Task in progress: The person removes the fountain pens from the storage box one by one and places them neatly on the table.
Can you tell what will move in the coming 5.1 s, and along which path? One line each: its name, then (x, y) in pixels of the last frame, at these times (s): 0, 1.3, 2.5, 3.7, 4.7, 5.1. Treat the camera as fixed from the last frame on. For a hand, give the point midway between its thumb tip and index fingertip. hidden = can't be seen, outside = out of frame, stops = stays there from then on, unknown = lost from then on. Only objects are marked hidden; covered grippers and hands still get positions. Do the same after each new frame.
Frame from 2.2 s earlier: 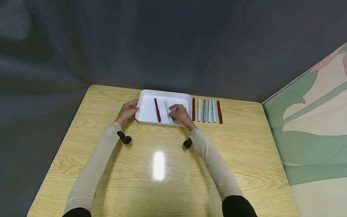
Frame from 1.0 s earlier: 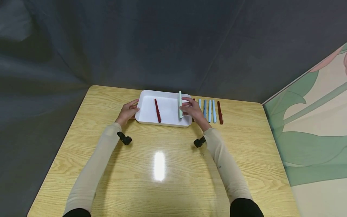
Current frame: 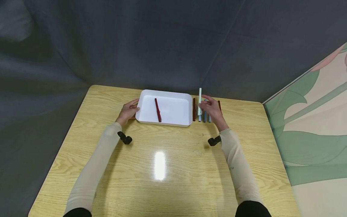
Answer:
light green fountain pen: (200, 102) (226, 109) (224, 111) hidden (224, 112) (224, 112)
right hand: (204, 100) (231, 108) (229, 112) (219, 101) (201, 98) (192, 99)

